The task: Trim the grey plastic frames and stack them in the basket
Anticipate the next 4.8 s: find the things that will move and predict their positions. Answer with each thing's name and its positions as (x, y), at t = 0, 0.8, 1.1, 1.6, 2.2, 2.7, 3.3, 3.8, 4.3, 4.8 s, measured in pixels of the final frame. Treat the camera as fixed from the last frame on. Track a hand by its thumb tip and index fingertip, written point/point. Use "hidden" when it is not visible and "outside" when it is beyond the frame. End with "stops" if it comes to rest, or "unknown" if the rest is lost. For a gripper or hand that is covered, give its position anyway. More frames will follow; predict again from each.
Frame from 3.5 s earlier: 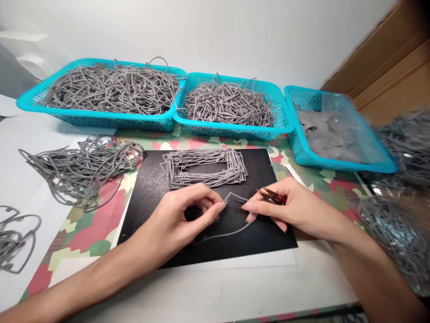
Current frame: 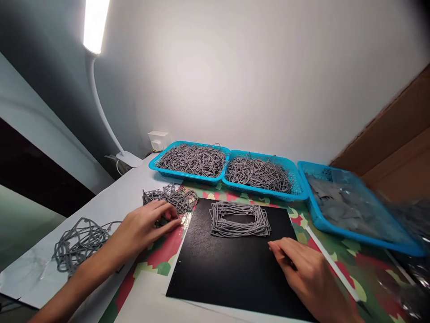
small red-brown thread snips: hidden hidden hidden (288, 272) (299, 264) (296, 283) (297, 265) (298, 262) (296, 251) (280, 218)
grey plastic frame: hidden (171, 202) (165, 185) (259, 272) (249, 290) (249, 298) (245, 278) (244, 273) (241, 260) (238, 220)
left hand: (182, 220)/(174, 221) (175, 192)/(174, 196) (164, 164)/(165, 170) (260, 247)/(257, 255) (219, 259)/(217, 266) (229, 257)/(222, 257) (220, 247)/(221, 252) (219, 247)/(215, 255) (216, 239)/(215, 245) (203, 191)/(199, 194)
right hand: (275, 246)/(278, 264) (277, 244)/(284, 264) (281, 242)/(280, 258) (268, 288)/(251, 269) (270, 254)/(267, 261) (278, 294)/(289, 297) (274, 262)/(269, 261) (272, 255)/(272, 259) (272, 242)/(271, 249) (266, 206)/(262, 207)

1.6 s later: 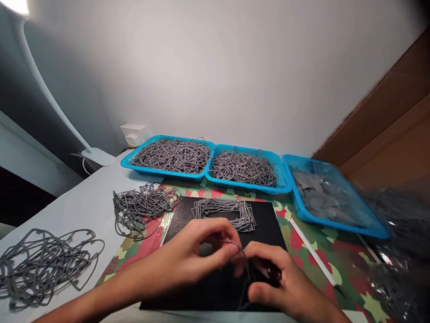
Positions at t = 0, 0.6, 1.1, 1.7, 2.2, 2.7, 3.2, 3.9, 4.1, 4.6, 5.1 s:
small red-brown thread snips: (270, 272) (282, 260) (279, 278) (280, 261) (281, 257) (280, 247) (265, 214) (284, 244) (284, 243) (282, 244) (238, 252)
grey plastic frame: (242, 274) (232, 292) (234, 299) (229, 278) (229, 273) (225, 260) (223, 219) hidden hidden hidden hidden
grey plastic frame: hidden hidden hidden hidden hidden hidden hidden (145, 200) (135, 181) (96, 174) (133, 201)
left hand: (241, 250)/(238, 257) (199, 263)/(197, 272) (213, 259)/(205, 260) (203, 250)/(204, 255) (201, 250)/(198, 259) (198, 242)/(197, 248) (183, 191)/(179, 194) (150, 186)/(152, 190) (121, 153)/(125, 158) (70, 125)/(81, 140) (135, 175)/(136, 192)
right hand: (248, 294)/(233, 271) (253, 253)/(251, 260) (262, 291)/(272, 293) (259, 260)/(254, 258) (257, 253)/(257, 255) (256, 240)/(255, 246) (250, 203)/(247, 204) (271, 233)/(267, 232) (271, 234)/(268, 234) (269, 235)/(265, 236) (197, 247)/(199, 217)

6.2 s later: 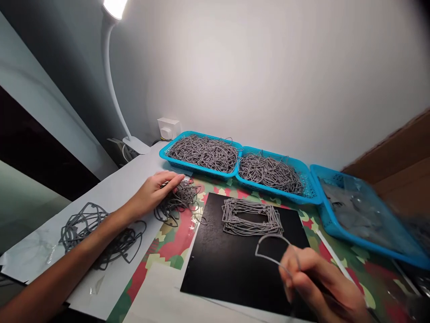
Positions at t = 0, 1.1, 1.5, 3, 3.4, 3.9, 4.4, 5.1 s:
small red-brown thread snips: hidden (354, 266) outside (331, 299) (313, 287) (300, 262) (287, 212) (291, 224)
grey plastic frame: (277, 256) (292, 244) (263, 288) (277, 257) (251, 270) (251, 261) (253, 216) hidden
left hand: (183, 176)/(174, 192) (274, 233)/(281, 234) (215, 252)/(229, 260) (237, 243)/(256, 250) (226, 242)/(225, 242) (223, 230)/(218, 235) (237, 200)/(233, 205) (193, 219)/(190, 224)
right hand: (292, 272)/(290, 290) (315, 253)/(314, 258) (288, 305)/(281, 303) (317, 288)/(306, 288) (287, 270)/(289, 269) (288, 255)/(285, 257) (274, 202)/(271, 209) (284, 215)/(279, 213)

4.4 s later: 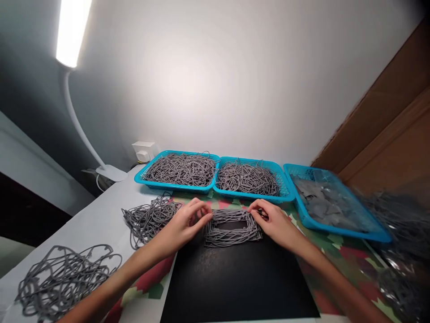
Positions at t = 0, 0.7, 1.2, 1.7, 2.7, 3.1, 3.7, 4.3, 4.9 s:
small red-brown thread snips: (263, 214) (269, 225) (268, 240) (273, 253) (300, 255) (292, 253) (281, 240) (280, 232) (269, 218)
grey plastic frame: hidden (171, 237) (155, 194) (235, 275) (276, 300) (260, 286) (243, 261) (237, 240) (232, 224)
left hand: (212, 213)/(211, 218) (171, 241)/(169, 248) (140, 164)/(143, 166) (249, 248)/(242, 253) (251, 273)/(248, 277) (236, 254)/(230, 261) (226, 241)/(222, 247) (221, 234)/(211, 232) (215, 214)/(208, 218)
right hand: (250, 207)/(250, 214) (261, 218)/(258, 216) (259, 229)/(252, 232) (246, 248)/(245, 248) (279, 272)/(296, 278) (276, 279)/(274, 267) (263, 239)/(265, 241) (260, 224)/(262, 229) (251, 211)/(256, 219)

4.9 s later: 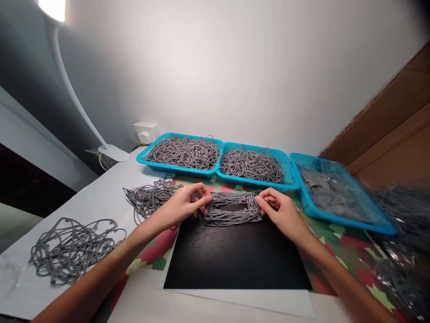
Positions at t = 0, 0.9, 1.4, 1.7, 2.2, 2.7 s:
small red-brown thread snips: (272, 204) (270, 205) (274, 206) (274, 205) (274, 209) (278, 211)
tangled bunch of grey plastic frames: hidden hidden hidden hidden (155, 197) (138, 182)
left hand: (217, 197)/(210, 201) (205, 186)/(199, 190) (167, 209)/(171, 211) (155, 197)/(161, 202) (146, 182)/(149, 188) (134, 130)/(136, 140)
right hand: (254, 196)/(258, 204) (258, 194)/(262, 202) (262, 195)/(263, 201) (262, 195)/(263, 201) (264, 200)/(261, 204) (268, 200)/(266, 204)

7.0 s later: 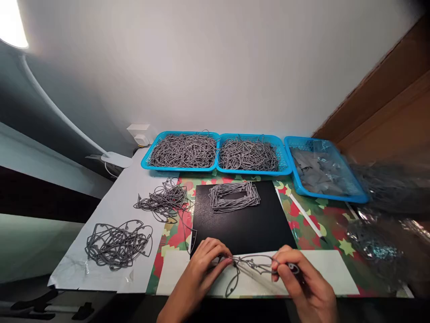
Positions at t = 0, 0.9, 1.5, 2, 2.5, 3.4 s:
small red-brown thread snips: (297, 273) (330, 259) (356, 247) (280, 241) (290, 249) (286, 254)
tangled bunch of grey plastic frames: (249, 268) (256, 252) (241, 248) (252, 243) (260, 242) (252, 247)
left hand: (229, 259)/(232, 264) (228, 255)/(231, 260) (209, 237)/(208, 249) (242, 244)/(241, 235) (261, 244)/(262, 250) (250, 242)/(258, 238)
right hand: (279, 263)/(274, 274) (308, 241)/(304, 234) (335, 225)/(332, 225) (271, 235)/(266, 235) (272, 239)/(266, 239) (262, 242)/(259, 242)

